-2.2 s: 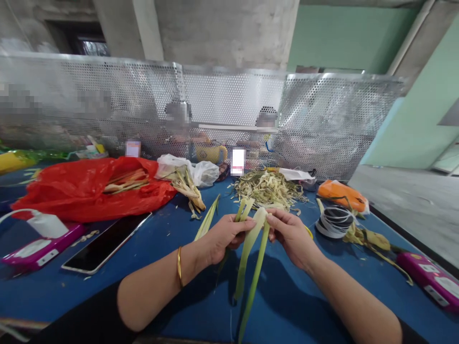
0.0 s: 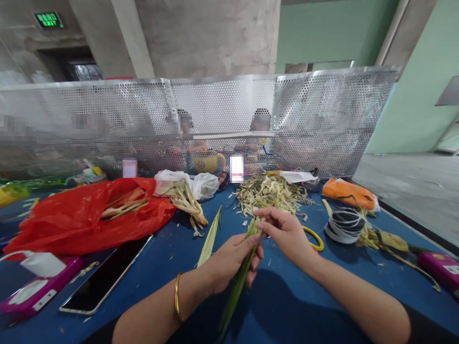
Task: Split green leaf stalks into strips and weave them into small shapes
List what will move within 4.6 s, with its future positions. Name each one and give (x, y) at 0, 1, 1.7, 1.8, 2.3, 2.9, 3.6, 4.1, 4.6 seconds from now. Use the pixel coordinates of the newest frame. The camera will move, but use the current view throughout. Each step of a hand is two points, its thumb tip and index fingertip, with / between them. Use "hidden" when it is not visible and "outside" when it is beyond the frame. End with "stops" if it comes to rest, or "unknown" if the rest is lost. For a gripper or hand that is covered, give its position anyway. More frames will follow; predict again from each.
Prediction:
bunch of green leaf strips: (243, 268) (237, 268) (238, 271) (238, 272) (236, 274) (272, 200) (230, 248) (246, 240) (250, 239)
left hand: (261, 231)/(263, 254) (258, 228)/(257, 247) (261, 233)/(259, 254) (261, 234)/(260, 256) (263, 233)/(257, 255) (241, 215)/(245, 232) (242, 220)/(242, 230) (257, 239)/(256, 254) (257, 237)/(258, 252)
right hand: (257, 222)/(254, 215) (262, 221)/(249, 211) (257, 221)/(252, 229) (257, 223)/(254, 230) (255, 228)/(254, 233) (300, 190)/(298, 197) (236, 296)/(236, 281) (255, 228)/(261, 233) (254, 233)/(258, 234)

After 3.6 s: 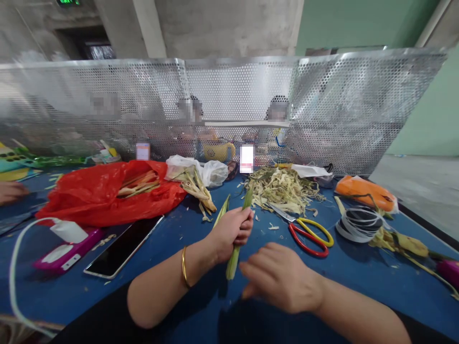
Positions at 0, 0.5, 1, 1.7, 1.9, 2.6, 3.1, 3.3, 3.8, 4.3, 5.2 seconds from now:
bunch of green leaf strips: (239, 234) (256, 228) (260, 228) (228, 238) (227, 235) (221, 237) (222, 243) (223, 245) (250, 259) (300, 252) (271, 263)
red and yellow scissors: (305, 231) (305, 231) (305, 231) (301, 228) (300, 229) (270, 245) stops
thin white thread: hidden hidden hidden hidden hidden (302, 220) (304, 232) (311, 228) (297, 236) (312, 254) (310, 231)
left hand: (253, 209)/(252, 219) (267, 228)/(265, 243) (267, 226)/(267, 241) (249, 209)/(247, 218) (239, 207)/(239, 213) (234, 209)/(233, 213) (238, 212)/(238, 218) (242, 215)/(240, 221) (274, 237)/(274, 244) (320, 231)/(322, 234) (281, 230)/(283, 233)
right hand: (245, 279)/(244, 266) (266, 218)/(271, 223) (265, 222)/(268, 224) (310, 234)/(307, 229) (319, 241)/(312, 236) (314, 233)/(307, 229) (309, 234)/(310, 237) (319, 230)/(318, 234) (307, 241)/(302, 242) (309, 272)/(302, 274) (327, 229)/(325, 235)

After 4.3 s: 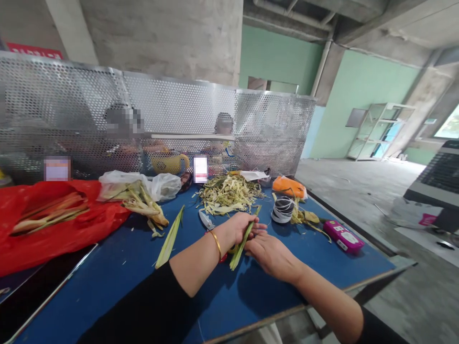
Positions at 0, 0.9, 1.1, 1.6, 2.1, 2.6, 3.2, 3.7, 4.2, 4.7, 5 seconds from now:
bunch of green leaf strips: (245, 239) (222, 254) (223, 256) (225, 262) (207, 255) (183, 260) (178, 253) (174, 248) stops
red and yellow scissors: (211, 227) (211, 227) (211, 227) (211, 227) (211, 227) (211, 227) (206, 239) (254, 273) (250, 292) (241, 251) (251, 274)
black and white thread spool: (283, 209) (283, 209) (283, 209) (283, 209) (271, 218) (276, 216) (276, 220) stops
thin white thread: (251, 237) (250, 220) (248, 224) (239, 243) (239, 225) (233, 220) (224, 220) (216, 220) (222, 225) (216, 223) (216, 223)
left hand: (258, 219)/(257, 220) (229, 225)/(229, 227) (233, 228)/(233, 230) (242, 233)/(241, 238) (223, 224)/(222, 229) (202, 221)/(200, 228) (195, 219)/(190, 224) (189, 217)/(185, 221) (190, 218)/(186, 223) (189, 216)/(185, 222) (187, 215)/(182, 220)
right hand: (248, 250)/(245, 254) (262, 216)/(262, 221) (258, 220)/(258, 223) (231, 274)/(234, 279) (265, 209)/(278, 206) (275, 213)/(278, 204) (219, 241)/(216, 234) (255, 277)/(252, 262) (257, 256)/(247, 276) (246, 227)/(241, 245) (259, 244)/(253, 267)

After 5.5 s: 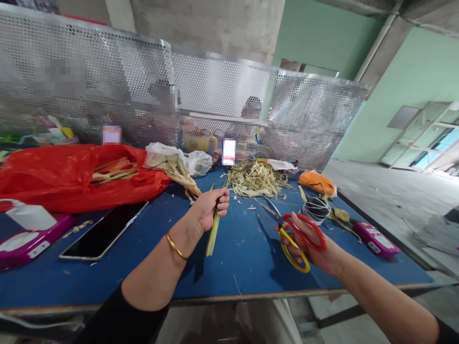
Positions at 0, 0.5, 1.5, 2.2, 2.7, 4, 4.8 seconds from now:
bunch of green leaf strips: (217, 217) (217, 216) (208, 206) (211, 211) (209, 209) (209, 209) (211, 214)
red and yellow scissors: (294, 234) (305, 250) (312, 262) (284, 217) (268, 202) (271, 223) (271, 223)
thin white thread: (255, 201) (253, 201) (221, 203) (222, 209) (222, 204) (222, 210) (224, 209)
left hand: (228, 191)/(226, 195) (226, 191)/(226, 194) (214, 181)/(212, 184) (218, 184)/(217, 187) (216, 185)/(215, 187) (216, 185)/(214, 189) (223, 190)/(223, 193)
right hand: (291, 215)/(280, 231) (301, 229)/(288, 244) (308, 275)/(295, 263) (274, 220)/(273, 220) (255, 205)/(259, 207) (239, 300)/(232, 291) (239, 215)/(240, 215)

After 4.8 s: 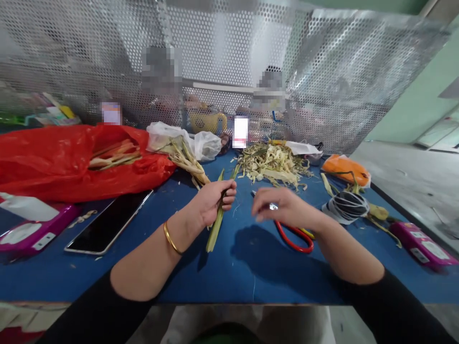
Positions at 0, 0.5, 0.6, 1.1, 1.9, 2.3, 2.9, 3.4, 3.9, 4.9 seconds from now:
bunch of green leaf strips: (220, 210) (222, 215) (222, 215) (225, 220) (230, 219) (231, 221) (229, 214) (240, 220) (229, 208) (230, 205)
short piece of white thread: (254, 289) (254, 289) (254, 289) (254, 245) (254, 194) (256, 195) (259, 193) (262, 206) (248, 202) (250, 198)
left hand: (235, 182)/(234, 187) (236, 188)/(236, 192) (237, 188)/(237, 193) (244, 193)/(241, 198) (246, 191)/(249, 198) (250, 196)/(250, 206) (252, 200)/(247, 211) (261, 214)/(254, 229) (246, 198)/(246, 208) (247, 193)/(247, 205)
right hand: (255, 216)/(255, 216) (253, 280)/(255, 286) (253, 278)/(257, 284) (290, 165)/(283, 160) (261, 194)/(262, 201) (264, 190)/(266, 197) (268, 190)/(269, 194) (263, 196)/(268, 203) (258, 209)/(254, 217) (260, 210)/(259, 219)

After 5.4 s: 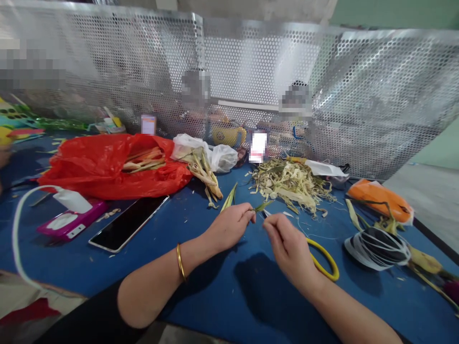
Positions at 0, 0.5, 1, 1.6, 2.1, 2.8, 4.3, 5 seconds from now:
bunch of green leaf strips: (235, 224) (239, 225) (237, 225) (234, 230) (241, 222) (247, 245) (238, 226) (242, 233)
short piece of white thread: (260, 216) (262, 217) (260, 218) (263, 229) (266, 217) (270, 246) (261, 225) (268, 228)
left hand: (253, 212)/(254, 225) (261, 216)/(261, 224) (255, 213)/(255, 222) (253, 229)/(254, 237) (261, 214)/(261, 226) (267, 254)/(266, 271) (258, 216)/(258, 229) (269, 222)/(265, 237)
right hand: (267, 225)/(266, 230) (266, 222)/(276, 237) (266, 228)/(274, 242) (272, 238)/(276, 250) (268, 220)/(278, 235) (268, 239)/(284, 252) (265, 230)/(273, 246) (270, 224)/(279, 242)

